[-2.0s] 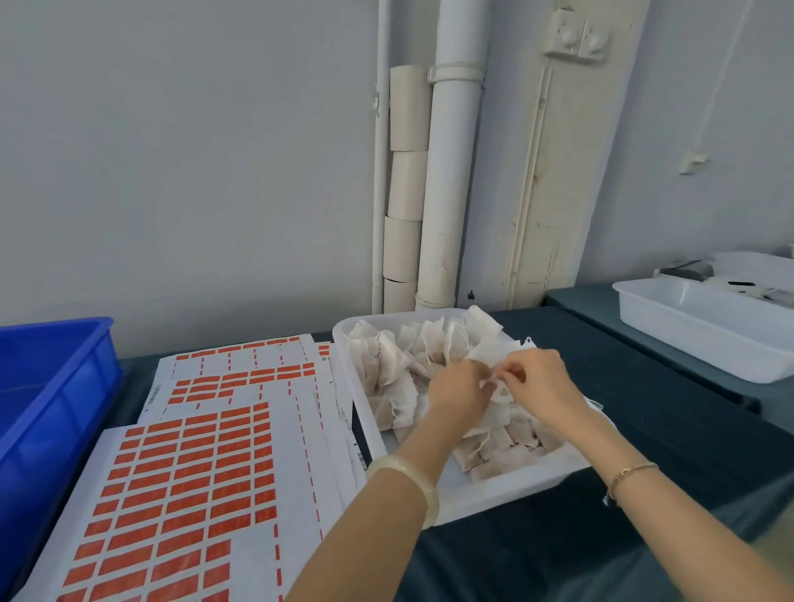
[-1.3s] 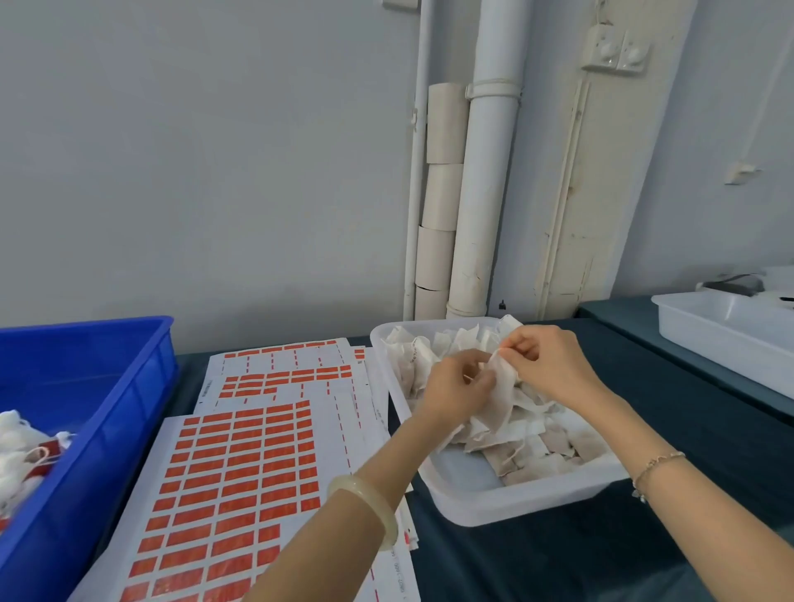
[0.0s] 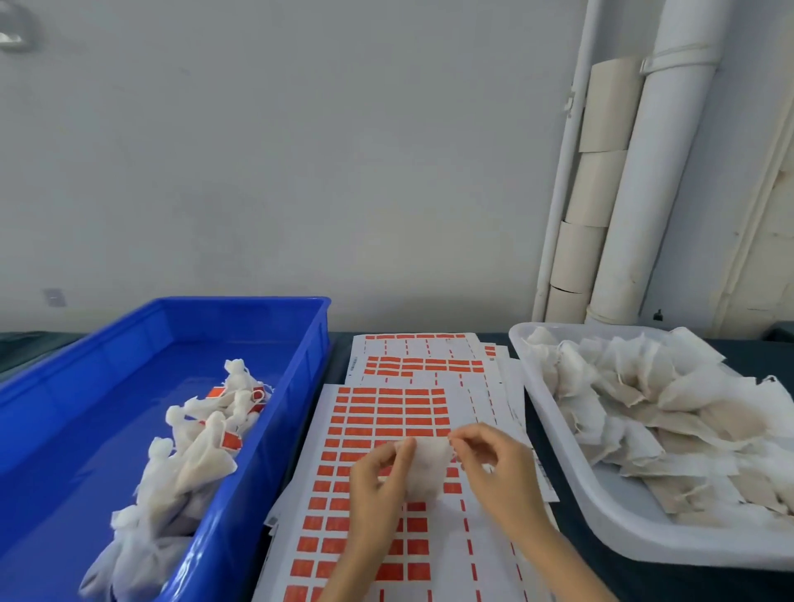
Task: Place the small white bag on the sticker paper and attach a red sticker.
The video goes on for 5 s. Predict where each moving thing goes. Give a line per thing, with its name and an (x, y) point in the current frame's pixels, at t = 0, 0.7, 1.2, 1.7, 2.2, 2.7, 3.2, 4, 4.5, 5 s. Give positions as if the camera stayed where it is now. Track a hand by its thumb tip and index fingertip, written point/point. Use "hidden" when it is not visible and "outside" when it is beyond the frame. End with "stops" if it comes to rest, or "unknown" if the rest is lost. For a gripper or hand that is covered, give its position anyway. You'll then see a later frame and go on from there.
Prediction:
small white drawstring bag: (427, 468) (416, 481) (410, 484) (415, 494) (424, 495) (417, 458) (412, 459) (419, 464) (428, 469) (423, 473)
left hand: (416, 442)/(423, 462) (437, 458)/(438, 465) (430, 459)/(432, 467) (424, 459)/(431, 473) (425, 477)/(438, 488) (415, 444)/(431, 445) (429, 465)/(422, 438) (412, 450)/(428, 458) (425, 454)/(438, 456) (416, 452)/(422, 459)
right hand: (448, 444)/(449, 438) (441, 457)/(442, 445) (438, 468)/(438, 449) (457, 451)/(460, 439) (481, 438)/(484, 427) (472, 448)/(474, 437) (430, 474)/(427, 472) (441, 455)/(437, 447) (434, 463)/(436, 445) (437, 469)/(438, 466)

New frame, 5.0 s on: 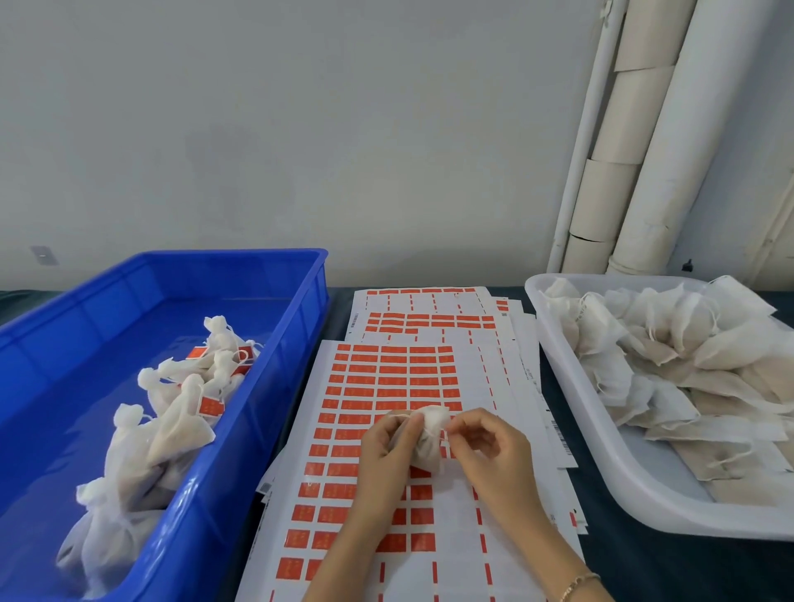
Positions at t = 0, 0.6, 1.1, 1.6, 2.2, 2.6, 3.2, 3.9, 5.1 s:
small white drawstring bag: (428, 438) (434, 442) (432, 443) (432, 442) (439, 444) (435, 443) (417, 437) (433, 476) (400, 443)
left hand: (420, 416)/(427, 424) (432, 421)/(425, 415) (429, 420)/(418, 423) (429, 419)/(419, 412) (434, 423)/(440, 420) (430, 421)/(434, 424) (404, 408)/(408, 409) (451, 430)/(456, 441) (438, 430)/(444, 428)
right hand: (443, 434)/(444, 431) (445, 445)/(445, 428) (442, 448)/(441, 427) (440, 445)/(441, 426) (444, 440)/(445, 423) (441, 433)/(447, 422) (465, 418)/(466, 416) (472, 414)/(474, 410) (470, 449)/(474, 427)

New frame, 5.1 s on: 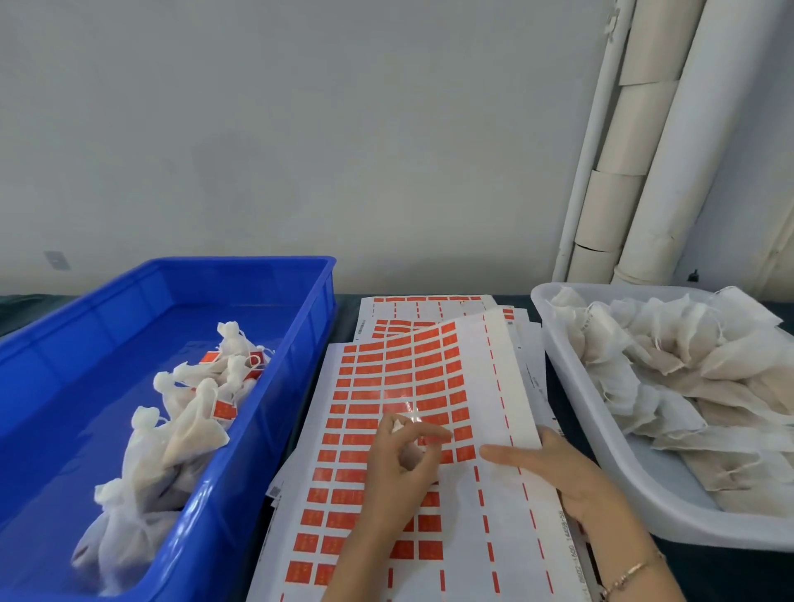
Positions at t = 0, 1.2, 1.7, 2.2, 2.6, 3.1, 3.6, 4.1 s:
small white drawstring bag: (408, 449) (426, 447) (422, 451) (391, 447) (414, 453) (421, 447) (420, 450) (419, 455)
red sticker: (465, 453) (466, 450) (464, 446) (426, 421) (456, 433) (447, 456) (482, 420) (493, 411)
left hand: (446, 437)/(451, 435) (469, 455)/(470, 434) (465, 451)/(461, 438) (428, 421)/(423, 416) (461, 434)/(460, 427) (439, 449)/(437, 402) (443, 433)/(452, 432) (455, 436)/(456, 434)
right hand: (478, 456)/(481, 435) (486, 443)/(476, 427) (488, 447)/(479, 434) (498, 418)/(527, 384) (451, 443)/(451, 425) (446, 446)/(430, 457) (483, 413)/(451, 434) (496, 403)/(472, 404)

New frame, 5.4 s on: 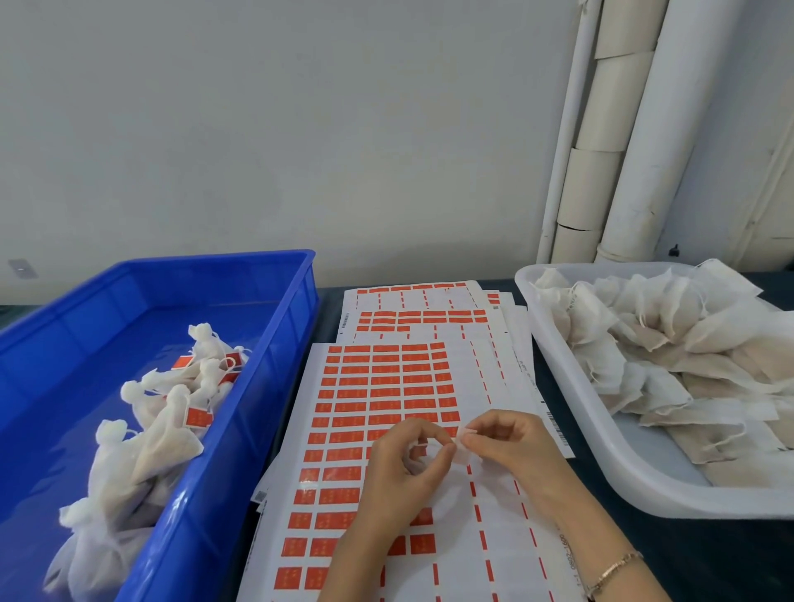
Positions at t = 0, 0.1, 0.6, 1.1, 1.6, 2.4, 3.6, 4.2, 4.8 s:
small white drawstring bag: (416, 459) (416, 459) (419, 455) (410, 450) (411, 454) (407, 459) (410, 455) (415, 450) (305, 524)
red sticker: (464, 444) (464, 444) (458, 443) (448, 432) (453, 435) (443, 438) (450, 428) (462, 420) hidden
left hand: (455, 441)/(456, 439) (454, 441)/(454, 439) (451, 437)/(454, 436) (438, 430)/(443, 431) (442, 429)/(453, 437) (431, 422)/(444, 437) (449, 433)/(451, 432) (427, 429)/(439, 414) (292, 519)/(300, 478)
right hand: (457, 431)/(459, 428) (457, 432)/(458, 429) (453, 429)/(453, 405) (452, 431)/(455, 414) (455, 429)/(456, 421) (451, 445)/(442, 425) (450, 425)/(448, 420) (456, 429)/(457, 422) (241, 586)/(242, 500)

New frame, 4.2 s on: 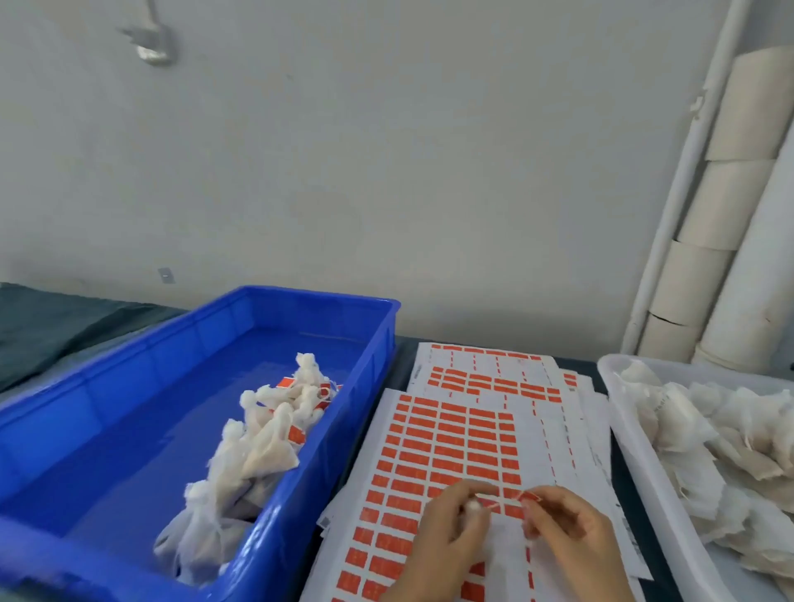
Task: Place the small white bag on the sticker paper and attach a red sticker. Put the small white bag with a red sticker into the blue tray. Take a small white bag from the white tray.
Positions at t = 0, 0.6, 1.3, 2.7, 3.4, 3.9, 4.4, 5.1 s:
small white drawstring bag: (471, 519) (366, 569) (222, 495) hidden hidden hidden (227, 547) (227, 547)
small white drawstring bag: hidden hidden hidden outside outside (704, 440) (476, 524) (473, 538)
left hand: (490, 500)/(504, 488) (379, 547)/(392, 512) (213, 490)/(221, 457) outside outside (725, 400)/(688, 433) (488, 487)/(473, 493) (492, 490)/(487, 482)
right hand: (518, 509)/(520, 501) (344, 590)/(348, 517) (229, 503)/(228, 469) outside outside (687, 371)/(675, 370) (475, 482)/(484, 456) (490, 498)/(488, 481)

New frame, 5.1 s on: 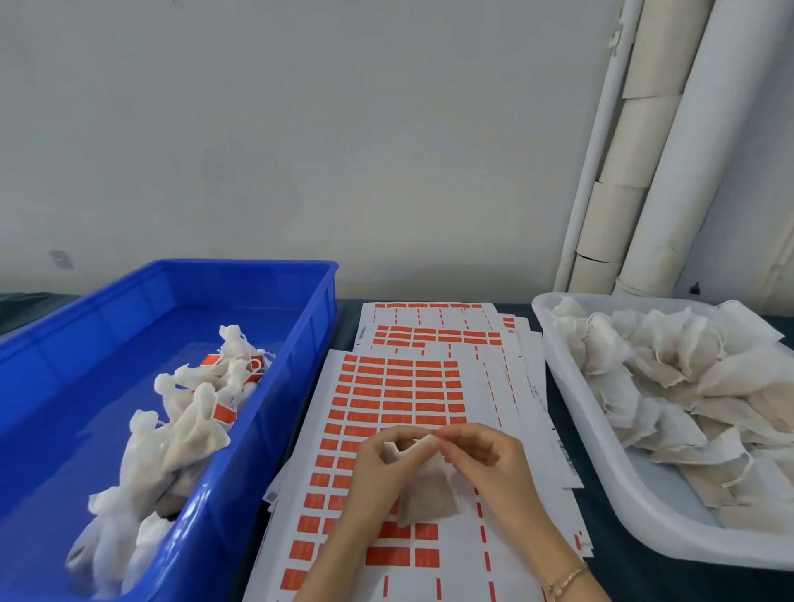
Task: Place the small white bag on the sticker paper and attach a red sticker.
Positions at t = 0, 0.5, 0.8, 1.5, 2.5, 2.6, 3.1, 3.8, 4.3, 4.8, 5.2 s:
small white drawstring bag: (424, 484) (425, 493) (425, 492) (428, 494) (442, 465) (441, 465) (411, 445) (426, 448) (425, 458) stops
left hand: (440, 436)/(434, 429) (436, 441)/(433, 447) (437, 445)/(437, 454) (440, 450)/(443, 461) (463, 469)/(459, 464) (460, 466)/(461, 467) (436, 449)/(421, 421) (424, 437)/(449, 443) (417, 431)/(435, 432) (424, 437)/(435, 447) (420, 434)/(434, 443)
right hand: (439, 443)/(435, 428) (450, 444)/(452, 434) (463, 436)/(466, 427) (496, 427)/(513, 428) (475, 438)/(475, 417) (475, 438)/(477, 418) (433, 470)/(426, 447) (440, 453)/(433, 452) (429, 451)/(431, 434) (440, 448)/(445, 442) (440, 457)/(438, 457)

